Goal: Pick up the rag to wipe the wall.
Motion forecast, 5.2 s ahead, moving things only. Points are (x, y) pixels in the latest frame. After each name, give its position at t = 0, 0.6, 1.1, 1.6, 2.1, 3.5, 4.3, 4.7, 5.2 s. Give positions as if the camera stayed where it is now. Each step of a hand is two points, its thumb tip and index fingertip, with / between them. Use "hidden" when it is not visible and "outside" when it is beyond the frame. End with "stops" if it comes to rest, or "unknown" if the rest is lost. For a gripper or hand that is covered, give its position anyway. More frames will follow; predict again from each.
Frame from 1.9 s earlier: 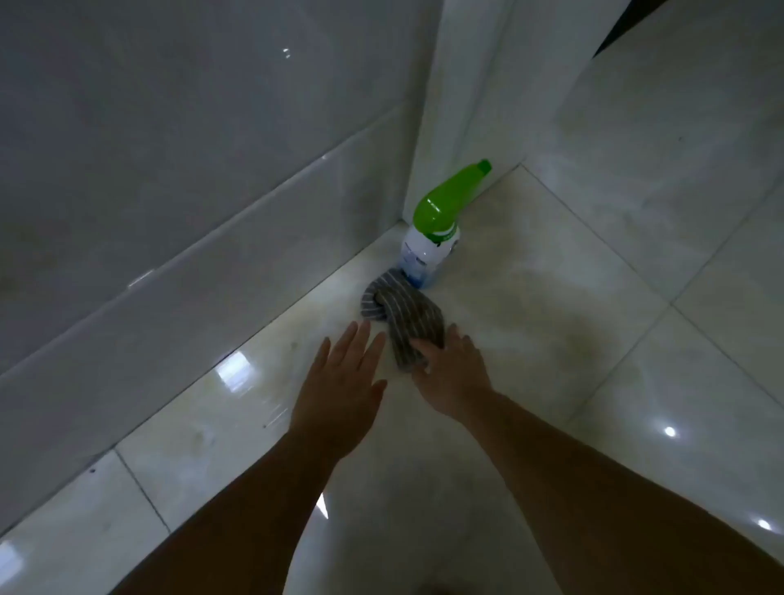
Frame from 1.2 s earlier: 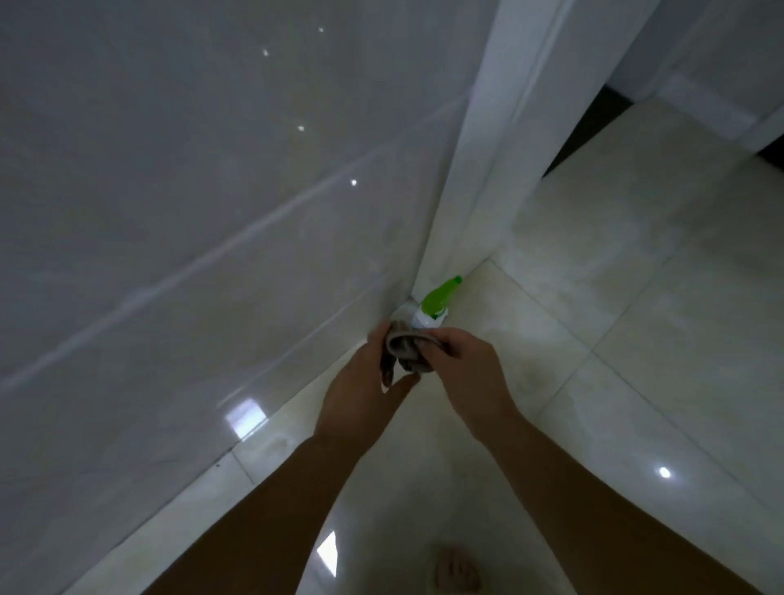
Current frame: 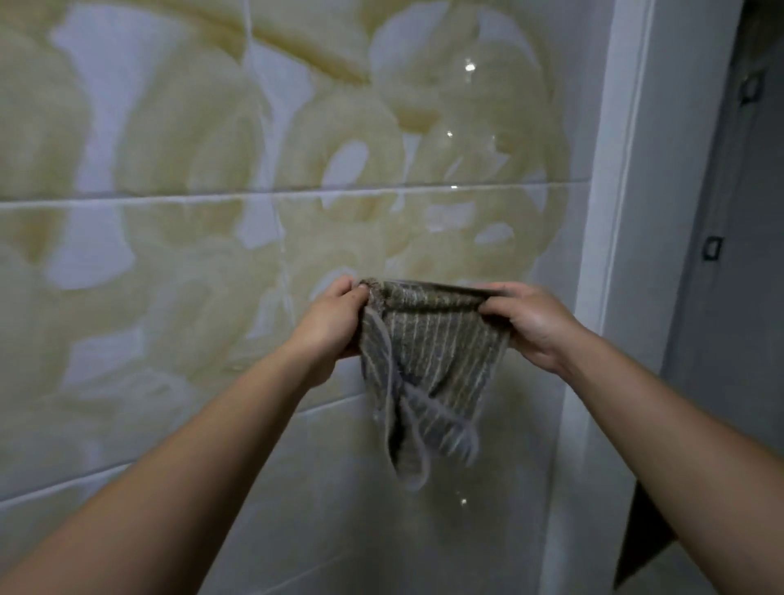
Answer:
gray striped rag: (429, 362) (379, 305) (374, 261) (415, 153) (380, 35) (365, 3) (354, 2) (413, 5) (475, 22)
left hand: (364, 283)/(370, 299) (269, 229)/(265, 238) (292, 183)/(300, 181) (367, 138)/(354, 93) (327, 2)/outside outside outside outside (477, 17)/outside
right hand: (478, 308)/(463, 294) (447, 212)/(436, 240) (455, 194)/(445, 196) (454, 151)/(453, 161) (427, 33)/(415, 2) outside outside outside (480, 22)/outside

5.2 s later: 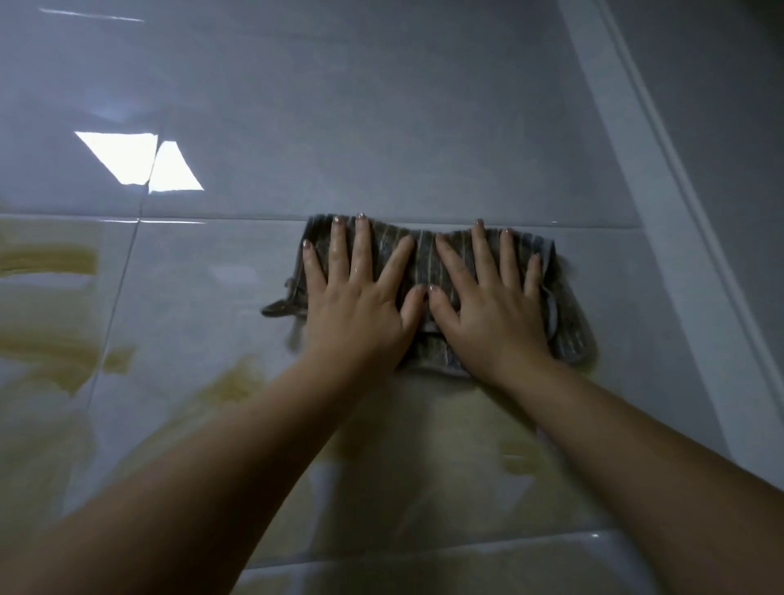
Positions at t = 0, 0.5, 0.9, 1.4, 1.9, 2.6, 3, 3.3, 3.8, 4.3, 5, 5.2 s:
gray striped rag: (431, 297) (497, 296) (525, 272) (516, 318) (359, 315) (216, 401) (339, 406) (489, 389) (591, 419) (438, 460) (83, 486) (0, 497)
left hand: (425, 293)/(408, 237) (493, 285)/(472, 232) (522, 254)/(501, 205) (506, 308)/(489, 250) (330, 305)/(318, 245) (183, 404)/(175, 330) (325, 408)/(309, 339) (478, 388)/(449, 322) (586, 423)/(555, 354) (423, 465)/(404, 388) (42, 494)/(52, 404) outside
right hand: (436, 296)/(446, 240) (503, 289)/(511, 237) (526, 263)/(531, 217) (519, 313)/(530, 259) (353, 306)/(374, 248) (214, 398)/(235, 324) (347, 406)/(357, 336) (493, 387)/(496, 324) (598, 417)/(603, 354) (445, 447)/(464, 379) (75, 469)/(133, 390) (4, 486)/(62, 401)

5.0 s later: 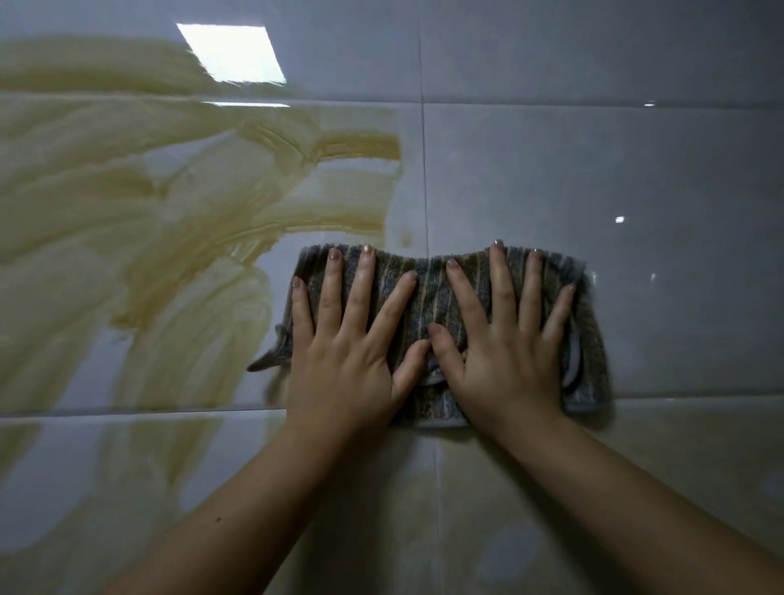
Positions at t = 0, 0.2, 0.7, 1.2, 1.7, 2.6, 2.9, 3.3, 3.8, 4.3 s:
gray striped rag: (437, 336) (380, 341) (351, 206) (355, 154) (263, 213) (170, 131) (74, 83) (38, 160) outside outside
left hand: (411, 340)/(396, 274) (363, 344)/(350, 275) (320, 205)/(306, 141) (312, 142)/(302, 82) (228, 202)/(224, 137) (119, 105)/(116, 46) (20, 69)/(10, 10) outside outside outside
right hand: (431, 324)/(451, 265) (381, 333)/(397, 272) (340, 194)/(359, 133) (335, 128)/(362, 75) (250, 199)/(277, 134) (141, 102)/(187, 47) (30, 58)/outside (12, 141)/(47, 73) outside outside

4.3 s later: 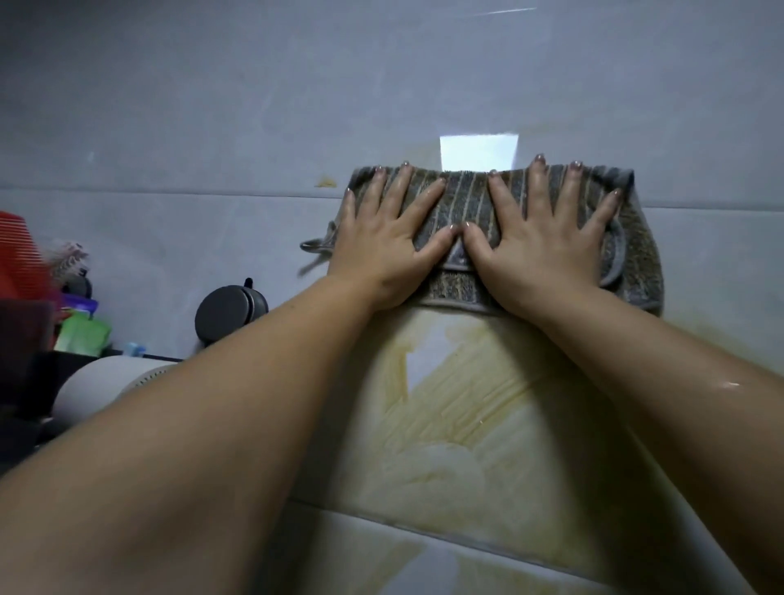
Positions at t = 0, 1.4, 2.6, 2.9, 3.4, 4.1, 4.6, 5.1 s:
gray striped rag: (488, 240) (465, 444) (450, 458) (489, 482) outside outside outside (481, 579)
left hand: (449, 229)/(439, 178) (422, 436)/(403, 364) (404, 447)/(393, 372) (455, 476)/(429, 392) (778, 507)/(724, 406) outside (638, 570)/(607, 469) (412, 563)/(396, 471)
right hand: (470, 221)/(500, 168) (450, 446)/(458, 370) (429, 454)/(457, 379) (490, 488)/(505, 407) outside outside (695, 591)/(714, 489) (455, 577)/(475, 484)

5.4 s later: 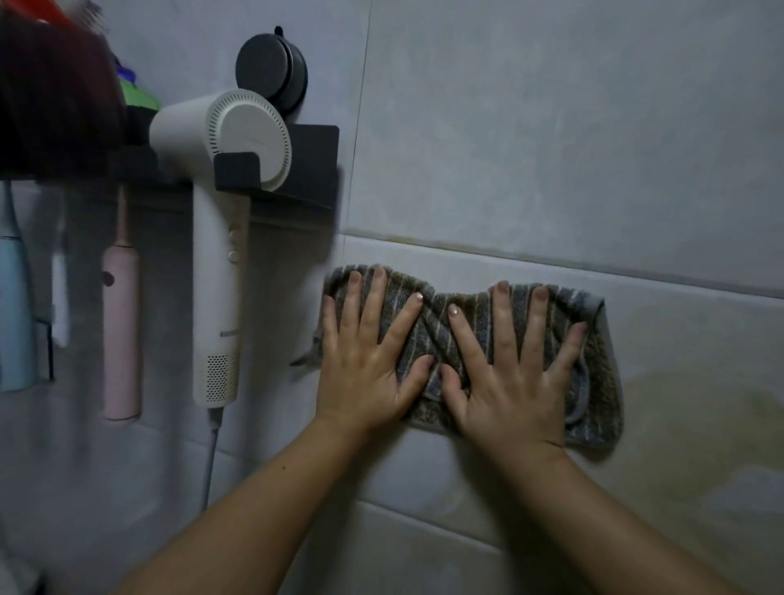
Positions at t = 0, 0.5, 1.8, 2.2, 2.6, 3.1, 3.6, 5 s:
gray striped rag: (463, 356) (421, 356) (580, 396) (644, 375) (744, 430) outside outside (457, 472)
left hand: (427, 347)/(413, 290) (382, 346)/(371, 293) (542, 384)/(532, 325) (608, 369)/(601, 302) (698, 420)/(693, 351) outside outside (432, 458)/(430, 405)
right hand: (450, 358)/(460, 300) (406, 353)/(421, 300) (575, 396)/(606, 339) (643, 381)/(666, 316) (736, 431)/outside outside outside (455, 472)/(473, 419)

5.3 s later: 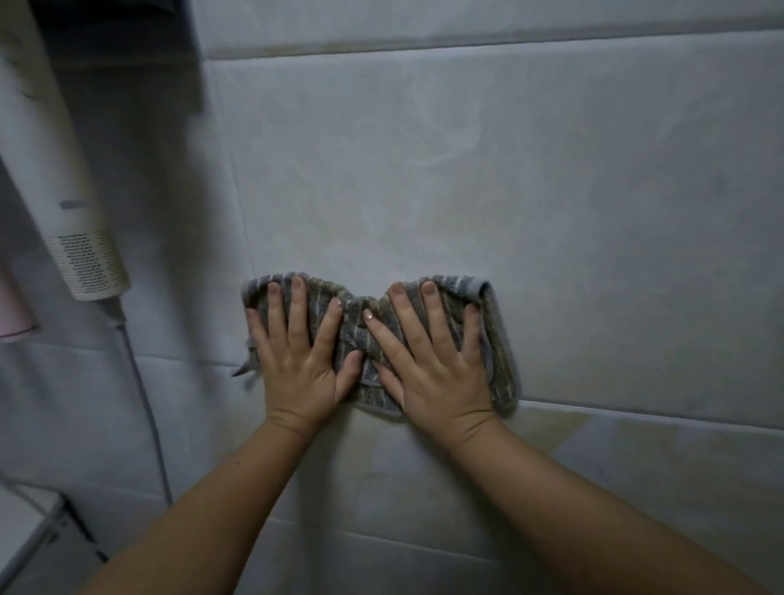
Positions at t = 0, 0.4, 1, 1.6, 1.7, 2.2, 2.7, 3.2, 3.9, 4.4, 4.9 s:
gray striped rag: (377, 347) (474, 359) (676, 359) outside outside outside outside outside outside outside outside
left hand: (362, 342)/(341, 291) (454, 357)/(444, 304) (646, 361)/(653, 302) outside outside outside outside outside outside outside outside
right hand: (382, 356)/(378, 308) (476, 367)/(481, 318) (672, 369)/(704, 314) outside outside outside outside outside outside outside outside

